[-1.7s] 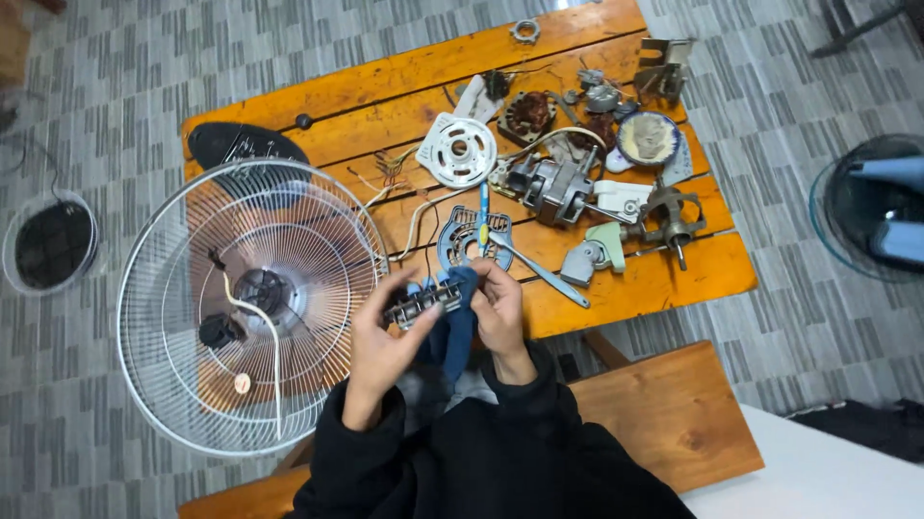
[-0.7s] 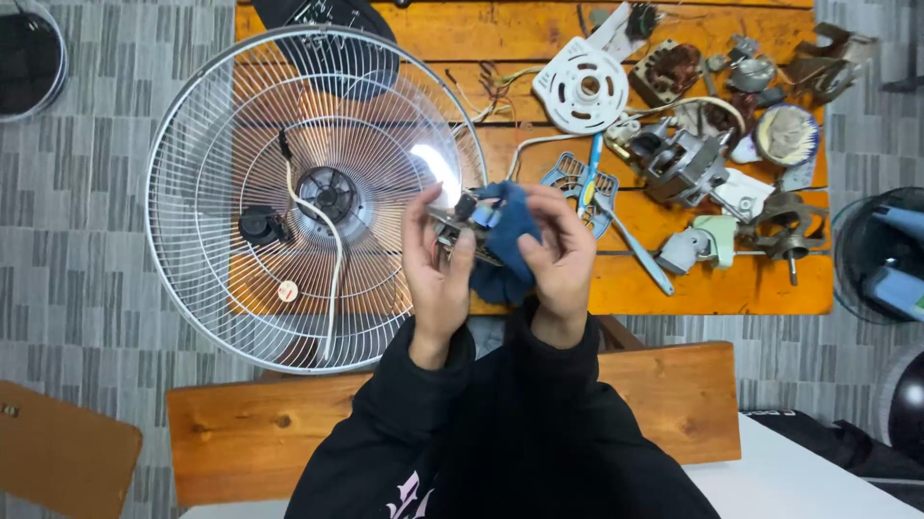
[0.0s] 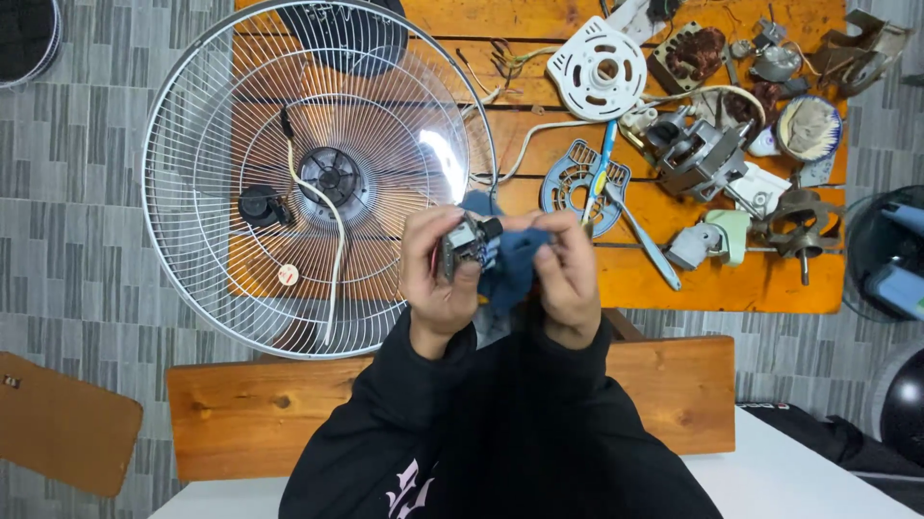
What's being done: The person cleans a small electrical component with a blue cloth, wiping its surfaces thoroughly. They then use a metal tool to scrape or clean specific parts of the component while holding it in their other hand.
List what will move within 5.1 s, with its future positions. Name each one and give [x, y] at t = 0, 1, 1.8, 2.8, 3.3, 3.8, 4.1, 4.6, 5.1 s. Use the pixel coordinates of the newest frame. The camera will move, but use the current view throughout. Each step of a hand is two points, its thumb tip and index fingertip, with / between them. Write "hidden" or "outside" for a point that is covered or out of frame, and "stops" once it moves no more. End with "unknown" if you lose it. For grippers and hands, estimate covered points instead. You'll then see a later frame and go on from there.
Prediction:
push-button fan switch assembly: [469, 245] [519, 265] [533, 242] [531, 248] [513, 285] [511, 258] [510, 225] [508, 229] [519, 237]
blue cloth: [510, 259] [546, 268] [544, 265] [540, 264] [531, 261] [553, 260] [529, 245] [528, 250] [540, 256]
left hand: [478, 263]/[456, 215] [517, 287]/[522, 241] [544, 253]/[538, 235] [525, 239]/[524, 247] [511, 220]/[516, 235] [494, 216]/[497, 235] [497, 223]/[507, 227] [495, 223]/[503, 221] [514, 236]/[524, 226]
right hand: [540, 243]/[528, 237] [557, 265]/[558, 244] [560, 237]/[544, 255] [540, 250]/[546, 269] [520, 251]/[542, 260] [592, 230]/[584, 238] [513, 257]/[531, 246] [518, 256]/[527, 255] [530, 267]/[527, 261]

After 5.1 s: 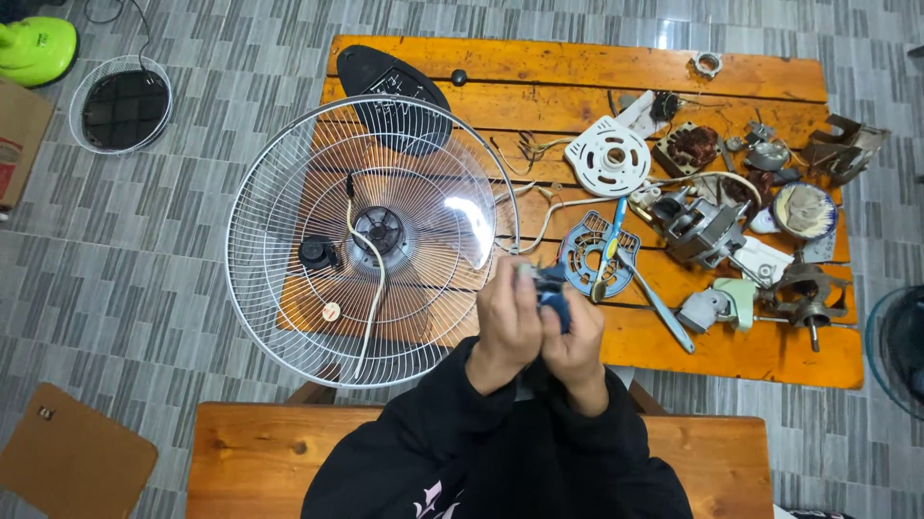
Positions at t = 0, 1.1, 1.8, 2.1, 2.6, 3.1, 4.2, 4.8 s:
push-button fan switch assembly: [534, 277] [546, 264] [511, 271] [493, 262] [494, 263] [504, 253] [567, 283] [496, 237]
blue cloth: [553, 298] [566, 308] [546, 324] [555, 321] [541, 328] [616, 324] [592, 283] [599, 278]
left hand: [529, 274]/[538, 269] [529, 262]/[537, 253] [480, 255]/[511, 242] [459, 250]/[488, 230] [463, 269]/[444, 233] [498, 250]/[489, 233] [581, 309]/[544, 290] [491, 244]/[481, 237]
right hand: [543, 306]/[541, 303] [548, 309]/[559, 295] [550, 314]/[550, 316] [591, 300]/[571, 286] [523, 322]/[517, 303] [693, 333]/[686, 320] [587, 283]/[592, 286] [617, 280]/[625, 249]

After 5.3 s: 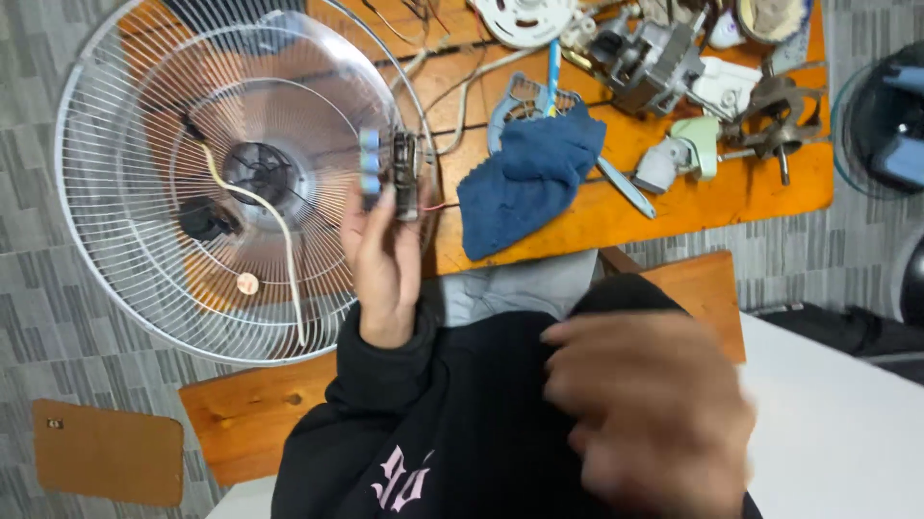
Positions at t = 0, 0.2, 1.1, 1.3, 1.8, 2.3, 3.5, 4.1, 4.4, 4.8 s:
push-button fan switch assembly: [393, 170] [389, 191] [396, 217] [438, 230] [383, 231] [396, 231] [399, 235] [392, 242] [382, 238] [368, 231]
gray toothbrush: [614, 177] [601, 174] [648, 142] [511, 227] [471, 215] [470, 226] [473, 249] [477, 244] [440, 290] [448, 281]
left hand: [392, 193]/[377, 168] [401, 203]/[383, 184] [362, 217]/[384, 166] [413, 233]/[439, 186] [359, 228]/[393, 172] [372, 220]/[400, 179] [373, 236]/[403, 193] [365, 233]/[401, 191] [355, 223]/[394, 180] [334, 220]/[355, 165]
right hand: [594, 473]/[601, 459] [612, 177]/[608, 168] [637, 170]/[652, 142] [516, 234]/[513, 203] [490, 229]/[488, 206] [504, 234]/[484, 212] [514, 260]/[487, 235] [505, 288]/[478, 261] [489, 288]/[454, 271] [492, 282]/[464, 263]

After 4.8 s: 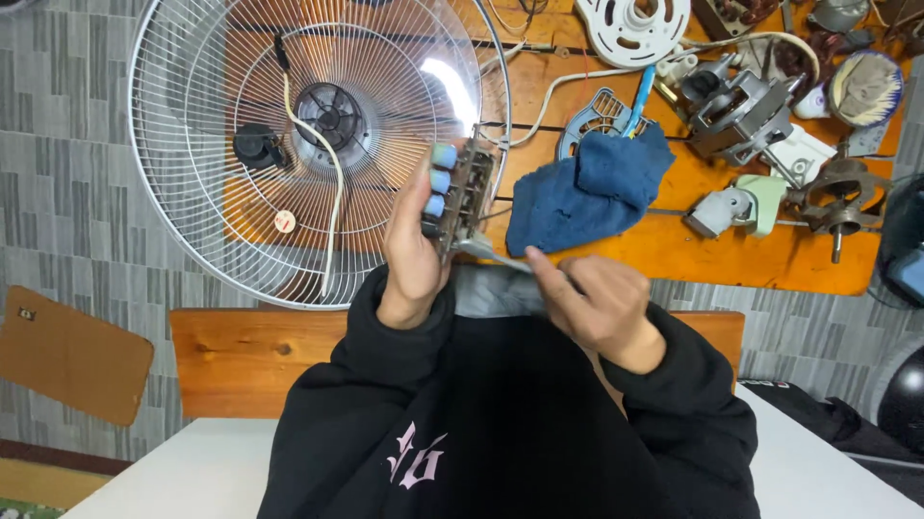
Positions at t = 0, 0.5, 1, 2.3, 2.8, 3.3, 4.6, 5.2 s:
push-button fan switch assembly: [459, 195] [448, 222] [441, 199] [497, 208] [496, 208] [500, 200] [492, 218] [500, 218]
gray toothbrush: [517, 265] [488, 259] [492, 253] [518, 262] [526, 249] [512, 266] [558, 256] [529, 260]
left hand: [434, 174]/[464, 128] [405, 245]/[412, 180] [401, 214]/[406, 143] [479, 206]/[508, 178] [476, 197]/[504, 170] [478, 188]/[510, 168] [502, 198]/[516, 168] [477, 189]/[509, 174]
right hand: [554, 279]/[531, 253] [497, 275]/[495, 245] [499, 272]/[501, 242] [552, 287]/[528, 256] [556, 274]/[538, 243] [544, 283]/[522, 257] [563, 267]/[567, 263] [535, 272]/[545, 272]

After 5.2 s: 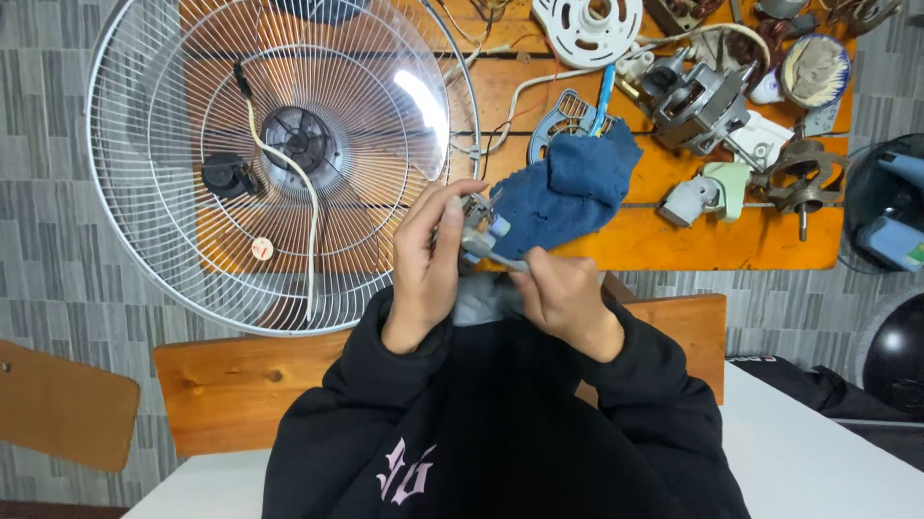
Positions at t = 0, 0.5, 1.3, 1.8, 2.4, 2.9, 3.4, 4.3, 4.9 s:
push-button fan switch assembly: [478, 228] [464, 229] [457, 228] [463, 231] [471, 223] [466, 217] [468, 217] [474, 218] [478, 212]
gray toothbrush: [513, 264] [516, 246] [561, 234] [507, 271] [518, 257] [515, 242] [504, 252] [496, 252] [499, 238]
left hand: [453, 201]/[483, 184] [429, 207]/[471, 187] [424, 192]/[473, 184] [443, 200]/[480, 181] [456, 204]/[489, 184] [450, 190]/[491, 168] [453, 192]/[496, 164] [456, 192]/[495, 177] [468, 191]/[500, 167]
right hand: [519, 276]/[529, 275] [528, 263]/[534, 257] [569, 257]/[561, 263] [513, 280]/[510, 273] [533, 272]/[547, 273] [527, 261]/[543, 267] [517, 271]/[530, 271] [513, 269]/[527, 278] [513, 259]/[522, 250]

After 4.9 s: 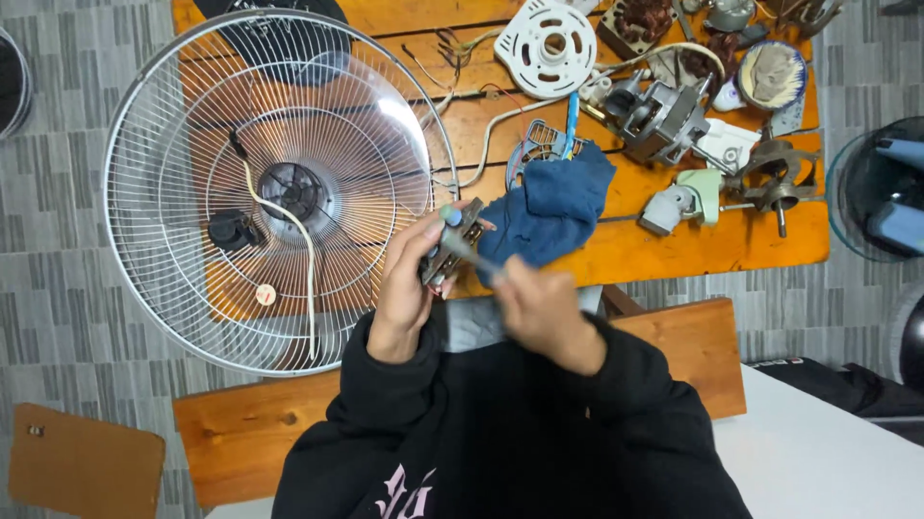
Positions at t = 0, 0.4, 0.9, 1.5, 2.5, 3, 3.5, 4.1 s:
push-button fan switch assembly: [452, 242] [449, 242] [448, 241] [448, 239] [443, 241] [422, 234] [439, 247] [438, 243]
gray toothbrush: [484, 264] [490, 248] [495, 246] [476, 268] [467, 278] [486, 232] [478, 264] [459, 298]
left hand: [438, 225]/[469, 200] [437, 221]/[467, 194] [448, 221]/[465, 207] [423, 210]/[465, 227] [425, 222]/[452, 247] [397, 223]/[424, 188] [421, 229]/[446, 194] [422, 231]/[446, 194]
right hand: [499, 283]/[507, 273] [507, 270]/[515, 267] [510, 263]/[519, 269] [489, 287]/[497, 285] [479, 290]/[491, 293] [500, 258]/[507, 271] [490, 277]/[499, 279] [467, 304]/[480, 303]

